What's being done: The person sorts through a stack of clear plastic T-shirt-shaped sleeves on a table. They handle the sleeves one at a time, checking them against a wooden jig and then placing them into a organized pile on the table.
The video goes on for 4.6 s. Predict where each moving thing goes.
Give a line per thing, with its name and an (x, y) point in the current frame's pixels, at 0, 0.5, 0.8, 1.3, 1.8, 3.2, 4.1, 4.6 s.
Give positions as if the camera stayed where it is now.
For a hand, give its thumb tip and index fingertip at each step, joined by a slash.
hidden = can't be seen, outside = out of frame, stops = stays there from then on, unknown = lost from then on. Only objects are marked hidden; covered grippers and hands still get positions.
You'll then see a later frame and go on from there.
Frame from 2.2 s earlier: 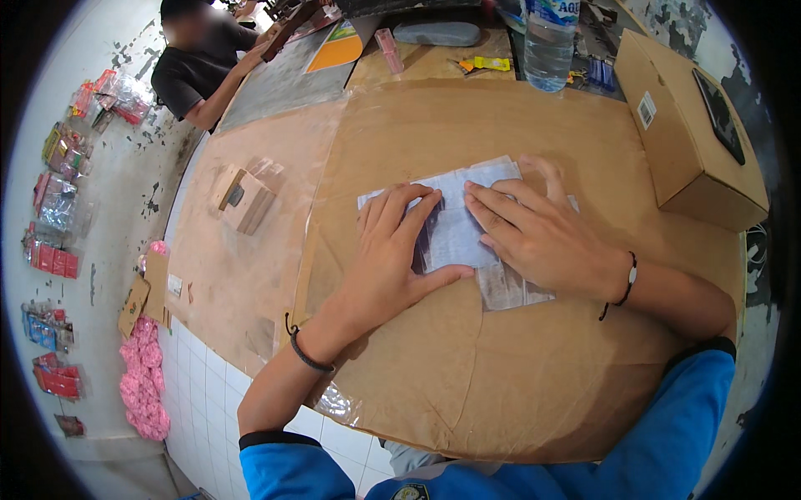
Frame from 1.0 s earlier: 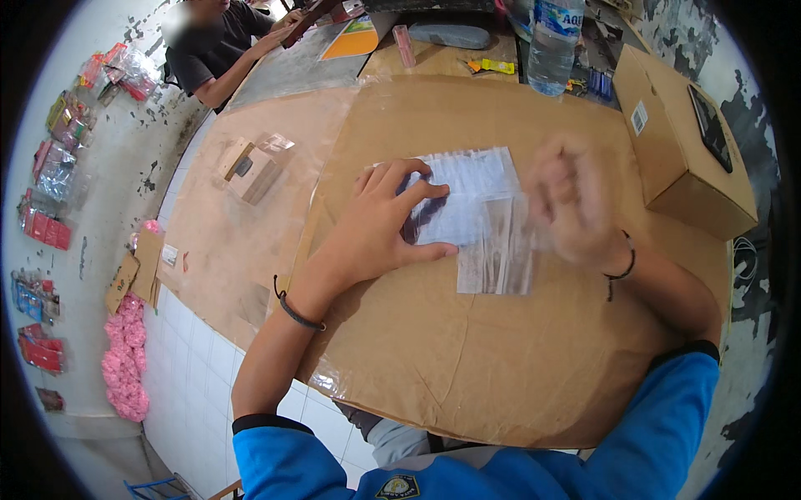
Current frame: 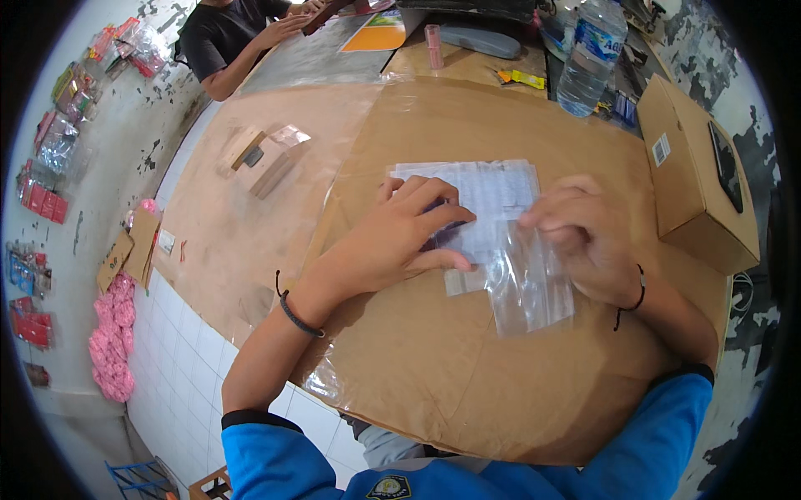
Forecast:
stack of bluish T-shaped plastic sleeves: (478, 204) (471, 202) (475, 202) (467, 211) (479, 219) (470, 214) (455, 218) (460, 226)
single clear T-shaped plastic sleeve: (526, 272) (519, 273) (520, 263) (547, 248) (533, 275) (540, 225) (553, 294) (553, 294)
left hand: (464, 271)/(467, 218) (468, 269)/(477, 225) (465, 268)/(479, 227) (442, 251)/(447, 173) (453, 275)/(468, 198) (440, 266)/(436, 196) (417, 236)/(418, 168) (406, 247)/(425, 184)
right hand: (539, 233)/(540, 221) (515, 248)/(513, 238) (528, 219)/(526, 211) (531, 213)/(525, 172) (522, 283)/(506, 212) (516, 198)/(539, 174) (519, 285)/(518, 188) (519, 282)/(512, 176)

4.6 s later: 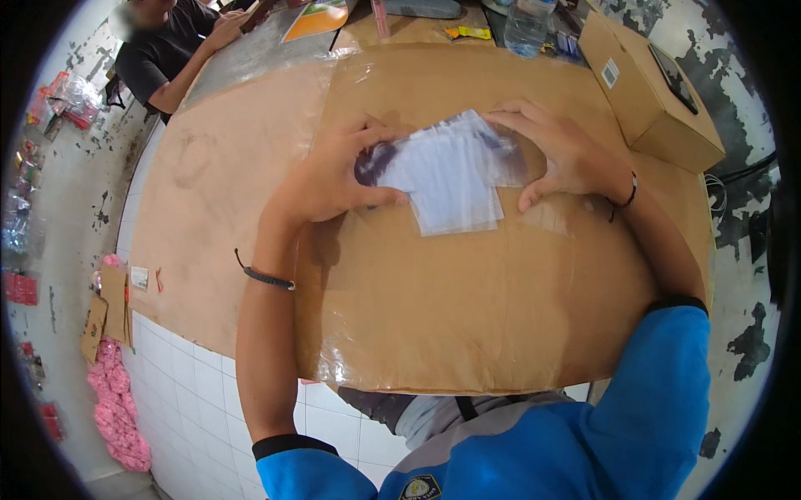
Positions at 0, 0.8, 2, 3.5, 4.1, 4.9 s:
stack of bluish T-shaped plastic sleeves: (448, 170) (446, 185) (453, 190) (450, 184) stops
left hand: (400, 203)/(404, 138) (376, 214)/(378, 148) (368, 204)/(362, 159) (395, 209)/(372, 158) (370, 213)/(366, 157) (377, 222)/(367, 160)
right hand: (518, 211)/(486, 116) (525, 205)/(492, 124) (537, 190)/(522, 150) (517, 188)/(507, 133) (536, 183)/(519, 129) (528, 188)/(526, 149)

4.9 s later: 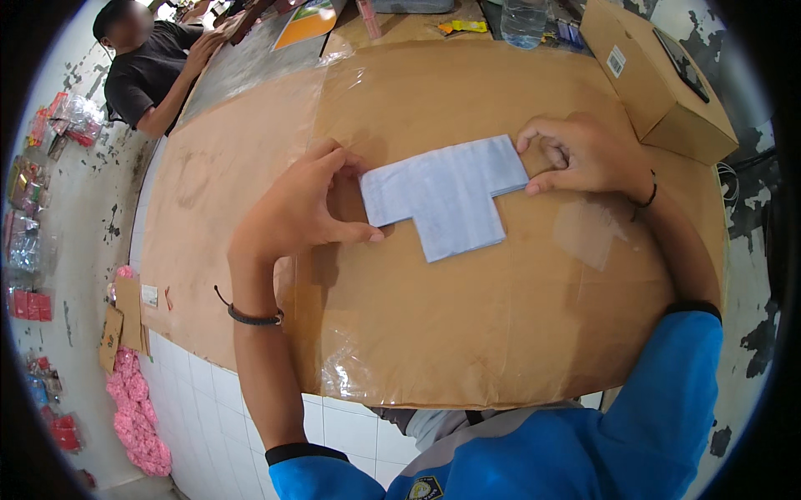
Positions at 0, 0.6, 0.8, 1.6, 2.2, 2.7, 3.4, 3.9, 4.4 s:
single clear T-shaped plastic sleeve: (586, 230) (586, 230) (586, 230) (232, 206) (232, 226) (257, 262) (271, 248) (262, 242) (263, 235)
wooden jig with metal plate: hidden (195, 174) (195, 174) (210, 180) (214, 183) (237, 211) (252, 202) stops
left hand: (375, 237)/(362, 172) (383, 228)/(369, 173) (392, 227)/(368, 164) (210, 203)/(210, 228) (214, 200)/(218, 211) (233, 247)/(237, 256) (238, 265)/(234, 269) (234, 259)/(231, 269) (232, 253)/(233, 261)
right hand: (534, 192)/(530, 150) (531, 203)/(508, 131) (550, 203)/(515, 104) (244, 168)/(254, 157) (242, 195)/(262, 181) (275, 220)/(302, 205) (293, 191)/(331, 181) (274, 174)/(316, 169) (270, 170)/(311, 166)

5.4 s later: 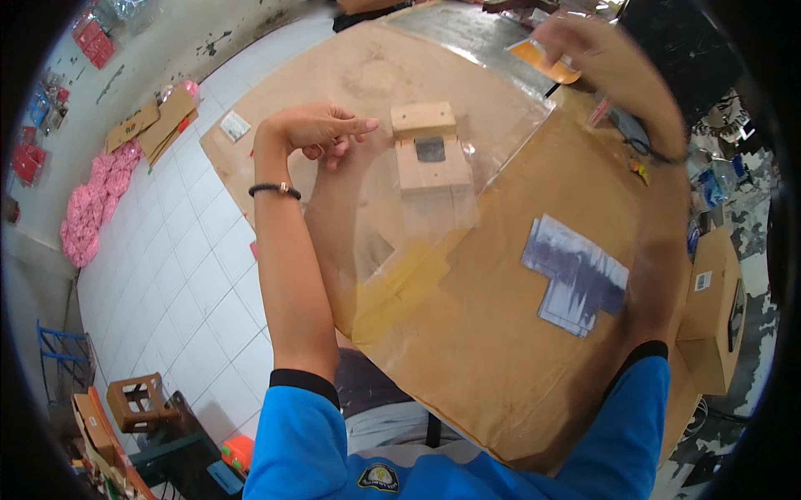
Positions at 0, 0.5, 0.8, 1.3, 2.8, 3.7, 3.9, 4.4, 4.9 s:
stack of bluish T-shaped plastic sleeves: (574, 271) (574, 271) (584, 286) (575, 283) stops
left hand: (385, 125)/(362, 143) (557, 172)/(555, 133) (560, 324)/(605, 251) (544, 322)/(594, 253) (542, 318)/(594, 266) stops
right hand: (563, 49)/(557, 52) (611, 311)/(626, 255) (601, 334)/(623, 268) (605, 318)/(622, 273) (607, 317)/(623, 276) unknown

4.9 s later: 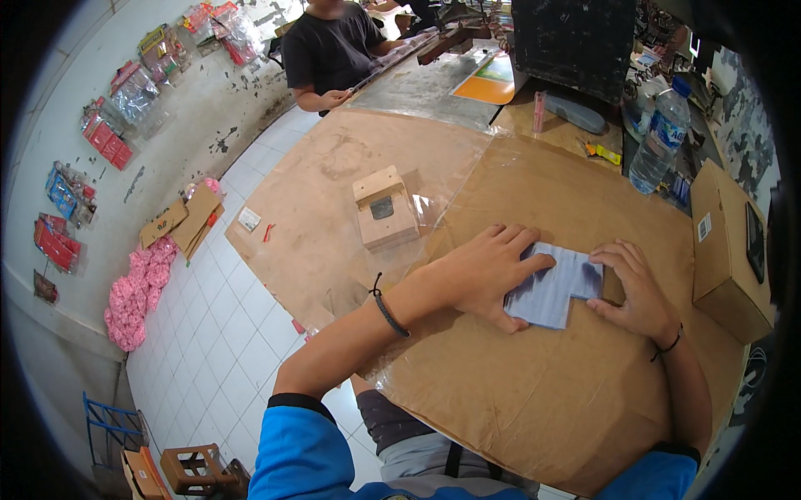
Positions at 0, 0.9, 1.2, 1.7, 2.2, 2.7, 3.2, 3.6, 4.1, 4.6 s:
left hand: (518, 320)/(552, 262) (518, 325)/(551, 259) (520, 324)/(551, 258) (524, 318)/(550, 281) (522, 321)/(551, 283) (522, 321)/(552, 283) (522, 320)/(552, 283) (522, 328)/(554, 273) (524, 309)/(546, 294) (537, 278)/(538, 270)

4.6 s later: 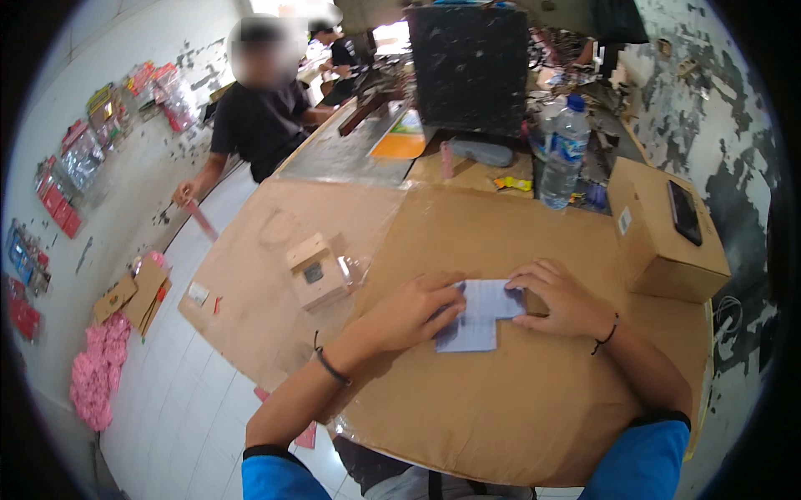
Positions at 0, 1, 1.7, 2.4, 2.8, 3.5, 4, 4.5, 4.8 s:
left hand: (461, 311)/(462, 303) (463, 359)/(487, 290) (464, 341)/(478, 312) (463, 314)/(462, 305) (459, 307)/(462, 296) (459, 298)/(456, 292) (461, 295)/(458, 292) (465, 293)/(465, 283) (465, 314)/(464, 295)

